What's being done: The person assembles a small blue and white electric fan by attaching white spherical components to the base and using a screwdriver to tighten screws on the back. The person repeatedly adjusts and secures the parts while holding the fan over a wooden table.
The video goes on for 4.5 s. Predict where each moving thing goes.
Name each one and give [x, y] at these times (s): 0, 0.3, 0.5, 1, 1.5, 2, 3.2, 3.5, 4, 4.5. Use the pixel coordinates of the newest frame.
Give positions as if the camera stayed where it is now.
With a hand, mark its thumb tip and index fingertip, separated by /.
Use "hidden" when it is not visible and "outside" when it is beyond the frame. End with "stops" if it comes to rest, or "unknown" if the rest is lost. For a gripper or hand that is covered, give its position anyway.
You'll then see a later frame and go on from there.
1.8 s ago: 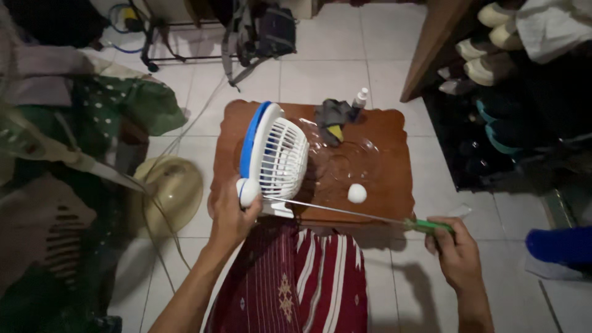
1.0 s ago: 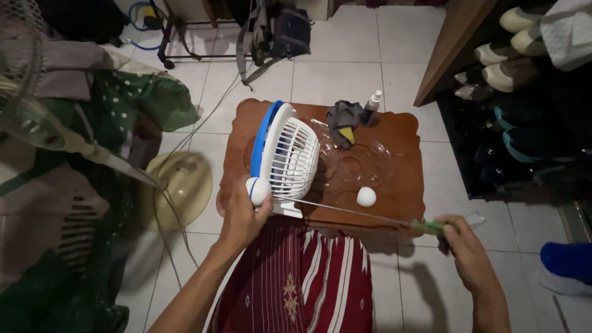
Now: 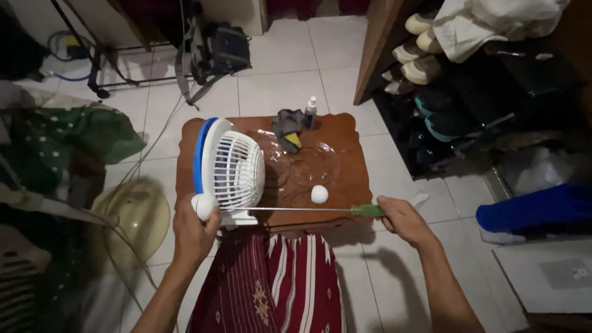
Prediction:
long green-handled screwdriver: [352, 211] [352, 203] [354, 209] [351, 208] [351, 208] [353, 210] [349, 225] [349, 219] [351, 228] [349, 212]
right hand: [382, 196]/[380, 213] [380, 206]/[373, 201] [382, 199]/[377, 212] [377, 201]/[377, 212] [378, 205]/[375, 210] [376, 212]/[376, 212] [353, 236]/[356, 220] [354, 218]/[359, 225] [356, 218]/[359, 212] [366, 219]/[364, 211]

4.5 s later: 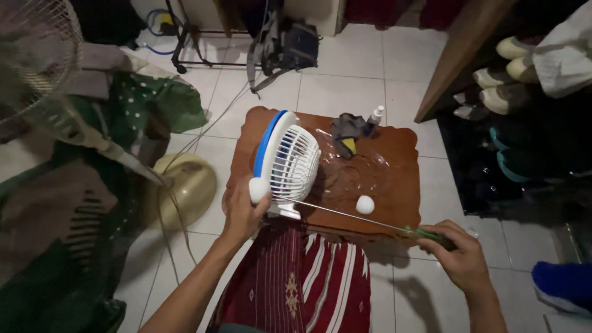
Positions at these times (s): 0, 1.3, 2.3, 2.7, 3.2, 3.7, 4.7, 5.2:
long green-handled screwdriver: [406, 230] [401, 245] [407, 243] [408, 238] [410, 241] [408, 249] [419, 245] [415, 243]
right hand: [424, 242]/[422, 233] [422, 241]/[422, 243] [429, 235]/[422, 243] [421, 251]/[423, 239] [423, 254]/[429, 243] [412, 254]/[425, 250] [429, 246]/[429, 242] [430, 256]/[432, 243]

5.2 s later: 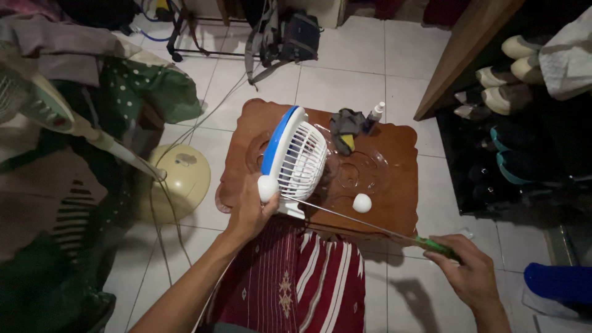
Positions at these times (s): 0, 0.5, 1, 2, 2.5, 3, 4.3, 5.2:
blue and white electric fan: [293, 158] [294, 158] [295, 156] [296, 152] [297, 152] [298, 151] [303, 162] [316, 162]
long green-handled screwdriver: [415, 240] [415, 239] [411, 245] [414, 242] [418, 240] [415, 245] [441, 283] [357, 218]
left hand: [277, 194]/[265, 175] [277, 192]/[265, 172] [280, 195]/[268, 174] [281, 195]/[271, 171] [286, 200]/[278, 169] [287, 203]/[282, 171] [311, 227]/[311, 188] [339, 217]/[338, 177]
right hand: [431, 255]/[433, 241] [428, 254]/[434, 245] [422, 254]/[424, 248] [439, 254]/[434, 242] [444, 253]/[444, 247] [446, 242]/[429, 250] [476, 265]/[454, 266] [343, 199]/[340, 194]

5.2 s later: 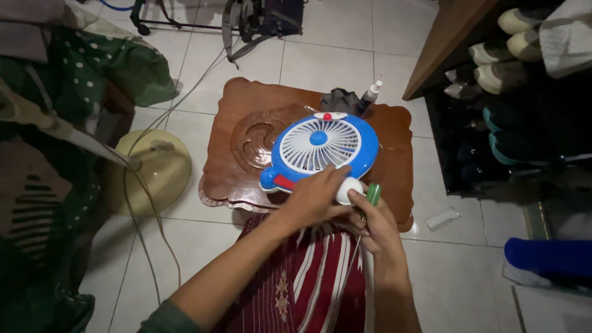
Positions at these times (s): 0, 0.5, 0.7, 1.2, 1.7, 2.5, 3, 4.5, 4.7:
blue and white electric fan: [322, 152] [327, 155] [327, 157] [310, 148] [288, 133] [290, 128] [293, 118] [301, 114] [298, 114]
long green-handled screwdriver: [367, 211] [373, 216] [374, 215] [361, 203] [347, 184] [330, 170] [315, 134] [336, 159] [339, 155]
left hand: [349, 211]/[347, 169] [268, 172]/[275, 170] [280, 176]/[280, 174] [272, 178]/[263, 173] [267, 178]/[248, 166] [286, 180]/[268, 155] [293, 167]/[277, 136] [320, 162]/[313, 129] [318, 164]/[311, 127]
right hand: [352, 192]/[347, 185] [365, 199]/[360, 193] [363, 197]/[359, 196] [349, 190]/[347, 187] [338, 169]/[335, 168] [312, 166]/[315, 161] [297, 145]/[299, 130] [324, 159]/[327, 131] [325, 155]/[327, 129]

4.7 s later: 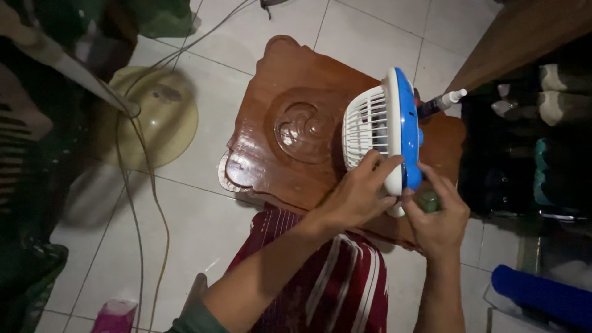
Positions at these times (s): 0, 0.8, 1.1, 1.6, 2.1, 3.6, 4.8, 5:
blue and white electric fan: [384, 131] [384, 132] [387, 131] [389, 134] [388, 144] [376, 147] [358, 135] [355, 134]
long green-handled screwdriver: [426, 200] [428, 204] [421, 210] [393, 219] [379, 231] [389, 234] [399, 214] [400, 214]
white spherical fan cap: [397, 210] [397, 210] [397, 210] [397, 210] [397, 210] [362, 210] [382, 193] [384, 192]
left hand: [395, 201]/[403, 156] [395, 201]/[402, 158] [398, 199]/[403, 156] [385, 200]/[394, 162] [362, 206]/[357, 173] [348, 222]/[341, 192] [357, 214]/[361, 183] [358, 213]/[359, 182]
right hand: [405, 191]/[420, 163] [403, 196]/[418, 165] [403, 201]/[418, 165] [388, 208]/[407, 172] [367, 221]/[386, 195] [363, 233]/[375, 199] [368, 206]/[382, 182] [368, 205]/[382, 183]

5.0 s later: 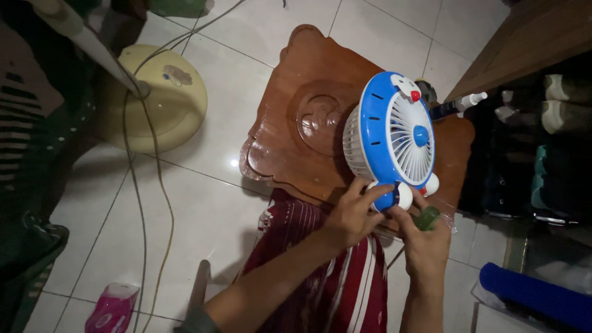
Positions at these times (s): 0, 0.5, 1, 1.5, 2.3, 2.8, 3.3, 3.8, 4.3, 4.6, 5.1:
blue and white electric fan: [390, 136] [391, 136] [398, 135] [398, 139] [404, 144] [394, 147] [390, 152] [394, 152] [396, 154] [394, 158] [414, 142]
long green-handled screwdriver: [426, 220] [424, 220] [408, 209] [426, 228] [411, 232] [420, 238] [423, 233] [392, 227] [393, 228] [397, 237] [482, 263]
white spherical fan cap: [403, 196] [402, 198] [395, 196] [393, 203] [389, 208] [375, 211] [369, 214] [376, 218] [376, 221] [366, 220] [373, 195]
left hand: [385, 216]/[390, 185] [384, 219]/[390, 184] [378, 215]/[388, 180] [388, 224]/[389, 188] [376, 218]/[385, 200] [367, 211]/[348, 193] [360, 210]/[365, 206] [361, 210]/[366, 208] [361, 208]/[368, 209] [362, 210]/[362, 206] [373, 185]/[361, 176]
right hand: [394, 208]/[407, 187] [392, 209]/[406, 192] [382, 197]/[396, 204] [396, 218]/[407, 195] [382, 223]/[393, 203] [400, 226]/[401, 222] [405, 222]/[407, 226] [376, 219]/[387, 218] [377, 222]/[386, 220] [381, 232]/[394, 221] [462, 251]/[463, 247]

